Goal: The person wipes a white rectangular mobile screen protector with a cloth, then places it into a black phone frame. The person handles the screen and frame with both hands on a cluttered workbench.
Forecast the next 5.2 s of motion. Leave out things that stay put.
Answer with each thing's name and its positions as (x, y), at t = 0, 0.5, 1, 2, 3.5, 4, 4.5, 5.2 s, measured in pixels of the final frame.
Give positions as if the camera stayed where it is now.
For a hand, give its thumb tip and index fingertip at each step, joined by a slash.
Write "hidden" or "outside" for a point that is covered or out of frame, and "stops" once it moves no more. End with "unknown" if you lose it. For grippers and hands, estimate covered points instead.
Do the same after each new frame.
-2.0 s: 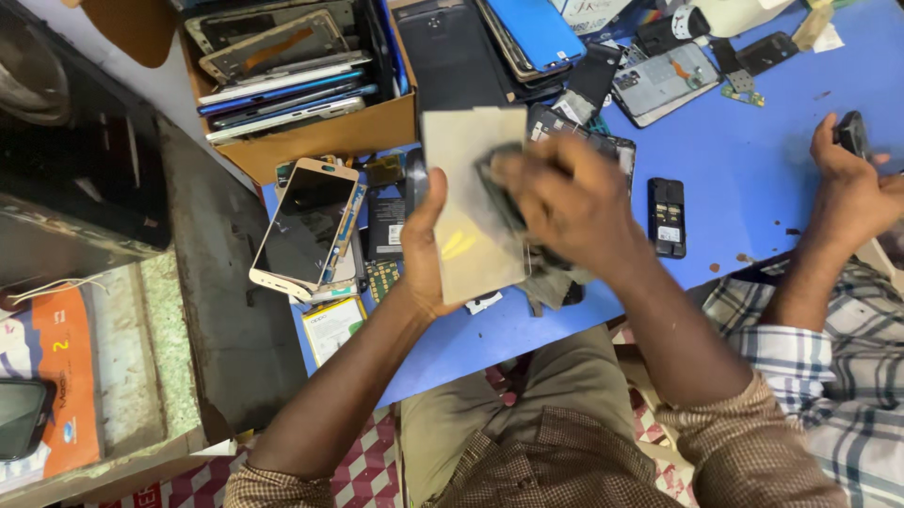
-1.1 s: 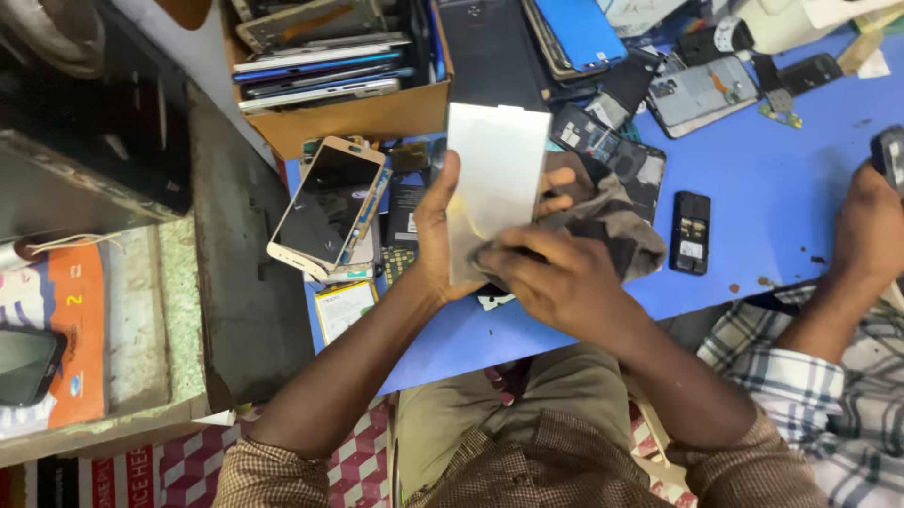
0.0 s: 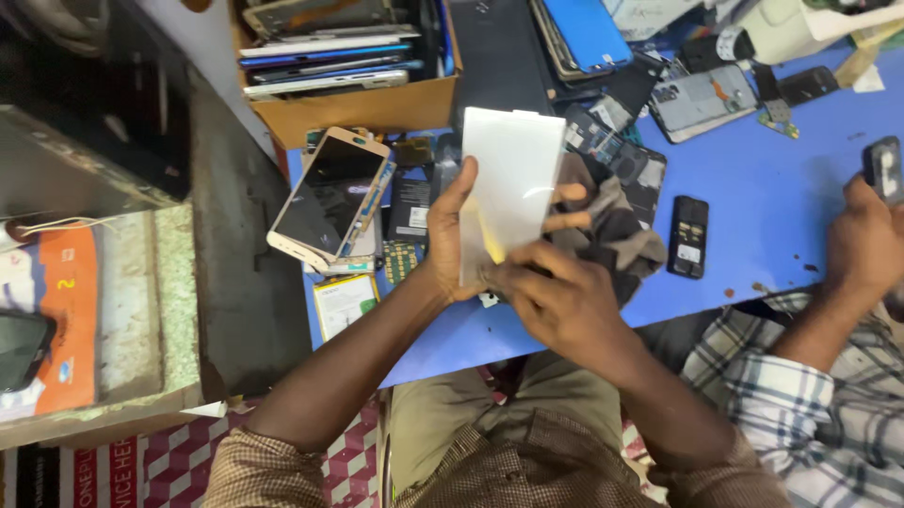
camouflage cleaning cloth: (610, 240) (612, 222) (625, 223) (661, 243) (607, 252) (610, 264) (611, 271) (613, 261)
white translucent screen sheet: (508, 190) (515, 224) (524, 220) (495, 188) (494, 173) (494, 178) (506, 171) (498, 159)
left hand: (467, 159)/(553, 162) (488, 170)/(567, 193) (488, 168)/(570, 201) (447, 145)/(543, 161) (442, 155)/(552, 159) (448, 155)/(547, 160) (471, 170)/(542, 182) (452, 155)/(542, 154)
right hand: (518, 278)/(502, 266) (544, 191)/(534, 168) (542, 213)/(531, 199) (701, 209)/(713, 196) (506, 248)/(490, 221) (499, 261)/(481, 241) (513, 224)/(496, 202) (495, 245)/(490, 202)

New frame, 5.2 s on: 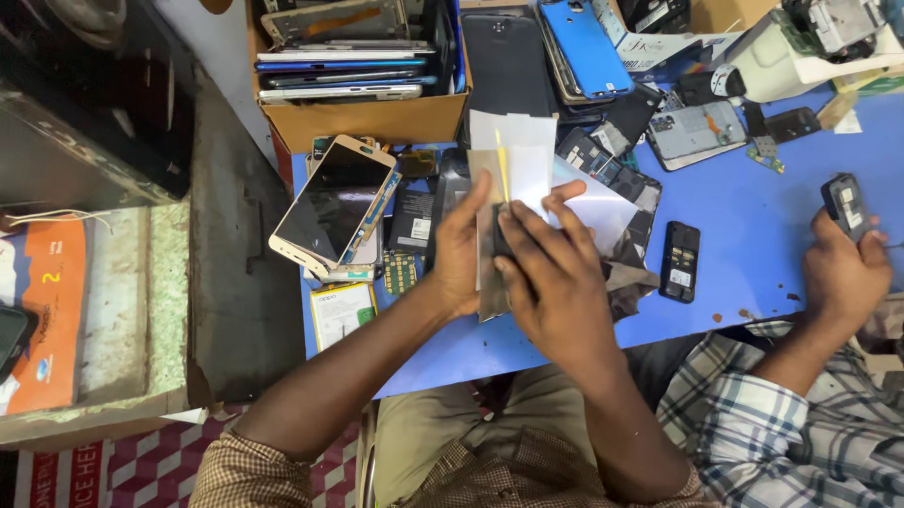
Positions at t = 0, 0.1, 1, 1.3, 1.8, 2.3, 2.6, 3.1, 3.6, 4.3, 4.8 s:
camouflage cleaning cloth: (621, 282) (622, 282) (619, 281) (586, 303) (614, 285) (631, 267) (615, 269) (618, 293) (619, 287) (622, 268) (622, 271)
white translucent screen sheet: (514, 176) (510, 175) (497, 185) (511, 195) (495, 185) (541, 176) (525, 197) (503, 188) (502, 193) (532, 168) (529, 171)
shiny silver film sheet: (492, 226) (498, 217) (499, 206) (507, 216) (497, 206) hidden hidden hidden hidden hidden hidden
left hand: (470, 169)/(557, 174) (487, 176)/(567, 186) (457, 158)/(549, 168) (477, 161)/(568, 193) (447, 152)/(536, 164) (475, 168)/(552, 184) (492, 177)/(549, 182) (466, 171)/(530, 181) (471, 169)/(537, 184) (502, 194)/(549, 195) (501, 195)/(547, 196)
right hand: (506, 260)/(505, 218) (512, 264)/(501, 220) (522, 292)/(495, 274) (592, 275)/(572, 266) (515, 301)/(490, 289) (542, 232)/(520, 207) (539, 173)/(524, 153) (507, 244)/(497, 229) (508, 264)/(500, 252) (530, 173)/(533, 162) (549, 189)/(551, 180)

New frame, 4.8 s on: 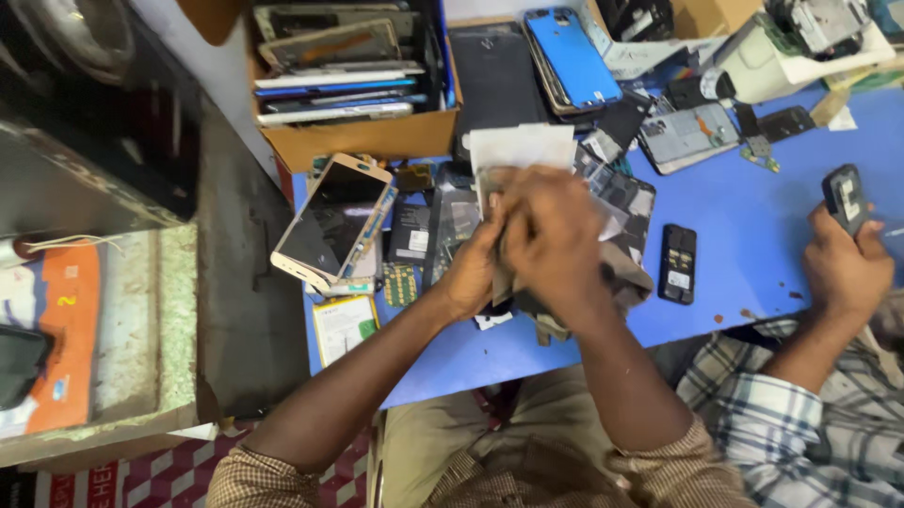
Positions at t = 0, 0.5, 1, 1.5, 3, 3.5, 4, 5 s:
camouflage cleaning cloth: (610, 271) (597, 286) (603, 292) (596, 294) (605, 287) (549, 281) (564, 287) (560, 303)
white translucent screen sheet: (517, 176) (520, 170) (482, 184) (482, 181) (489, 177) (497, 173) (500, 173) (435, 143)
left hand: (490, 201)/(537, 200) (499, 208)/(539, 205) (443, 178)/(522, 180) (439, 169)/(525, 167) (460, 178)/(536, 172) (467, 176)/(539, 169) (484, 177)/(533, 171) (394, 157)/(475, 136)
right hand: (534, 194)/(534, 185) (531, 187)/(523, 177) (507, 250)/(505, 251) (492, 262)/(488, 266) (535, 231)/(532, 230) (534, 238)/(533, 231) (592, 225)/(597, 213) (543, 243)/(552, 230)

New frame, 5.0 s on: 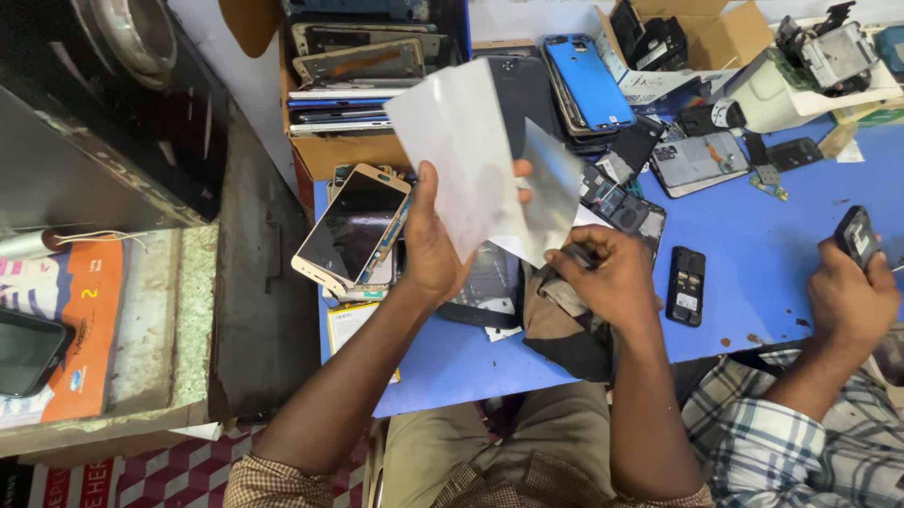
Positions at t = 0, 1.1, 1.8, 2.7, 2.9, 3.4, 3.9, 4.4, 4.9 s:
camouflage cleaning cloth: (568, 317) (572, 258) (589, 288) (622, 302) (692, 301) (605, 284) (608, 288) (618, 229) (584, 261)
white translucent screen sheet: (459, 155) (544, 194) (513, 179) (555, 243) (535, 230) (540, 212) (544, 215) (545, 249) (547, 236)
shiny silver film sheet: (544, 195) (469, 273) stops
left hand: (420, 166)/(497, 151) (516, 209)/(573, 203) (476, 179)/(559, 182) (559, 252)/(537, 177) (558, 242)/(539, 191) (489, 195)/(565, 199) (488, 187)/(572, 202) (514, 210)/(577, 219) (509, 207)/(574, 212)
right hand: (554, 257)/(563, 246) (569, 180)/(587, 137) (539, 302)/(520, 282) (672, 323)/(662, 301) (726, 319)/(731, 293) (537, 306)/(521, 301) (534, 294)/(513, 281) (573, 229)/(556, 207) (575, 245)/(560, 230)

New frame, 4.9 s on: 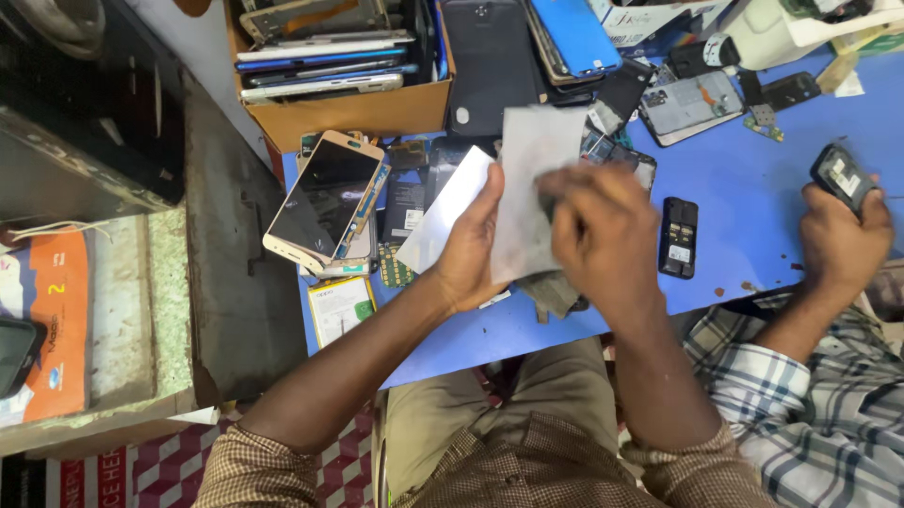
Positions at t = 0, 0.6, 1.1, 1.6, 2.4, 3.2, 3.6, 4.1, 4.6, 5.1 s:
camouflage cleaning cloth: (572, 219) (606, 253) (597, 258) (616, 231) (682, 168) (621, 205) stops
white translucent screen sheet: (533, 195) (514, 169) (515, 159) (539, 194) (521, 154) (712, 110) (628, 193) (550, 200) (534, 193) (521, 202)
shiny silver film sheet: (446, 209) (446, 209) (446, 209) (446, 209) (446, 209) (469, 242) (465, 258) (522, 208) (502, 200) hidden
left hand: (490, 165)/(562, 168) (455, 150)/(546, 146) (455, 143)/(545, 142) (503, 171)/(572, 171) (453, 141)/(522, 119) (497, 204)/(476, 141) (470, 203)/(485, 141) (521, 205)/(515, 189) (504, 202)/(509, 158) (509, 217)/(522, 112)
right hand: (562, 202)/(545, 187) (514, 253)/(509, 242) (498, 234)/(495, 222) (548, 145)/(544, 130) (765, 149)/(793, 137) (699, 184)/(718, 172) (647, 234)/(665, 220) (532, 249)/(558, 224) (499, 255)/(515, 223) (492, 259)/(507, 231)

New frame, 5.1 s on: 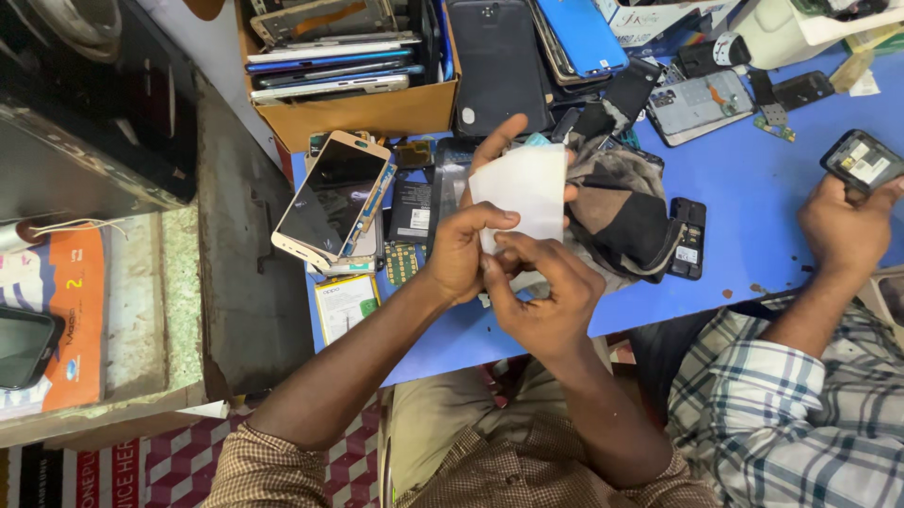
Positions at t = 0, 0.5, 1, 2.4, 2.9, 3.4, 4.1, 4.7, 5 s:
camouflage cleaning cloth: (621, 209) (621, 209) (621, 209) (621, 209) (621, 209) (582, 205) (634, 195) (548, 198) (568, 225)
white translucent screen sheet: (520, 205) (511, 225) (514, 227) (463, 198) (456, 228) (457, 219) stops
left hand: (507, 221)/(521, 115) (504, 212)/(507, 105) (508, 219)/(519, 132) (467, 150)/(429, 71) (497, 182)/(499, 160) (505, 203)/(521, 151) (511, 169)/(488, 112) (508, 155)/(509, 126) (484, 155)/(519, 133)
right hand: (490, 262)/(505, 234) (525, 261)/(558, 229) (525, 264)/(564, 241) (517, 240)/(534, 206) (505, 246)/(512, 242) (557, 239)/(596, 190) (668, 221)/(696, 192) (562, 212)/(546, 155) (502, 257)/(498, 213)

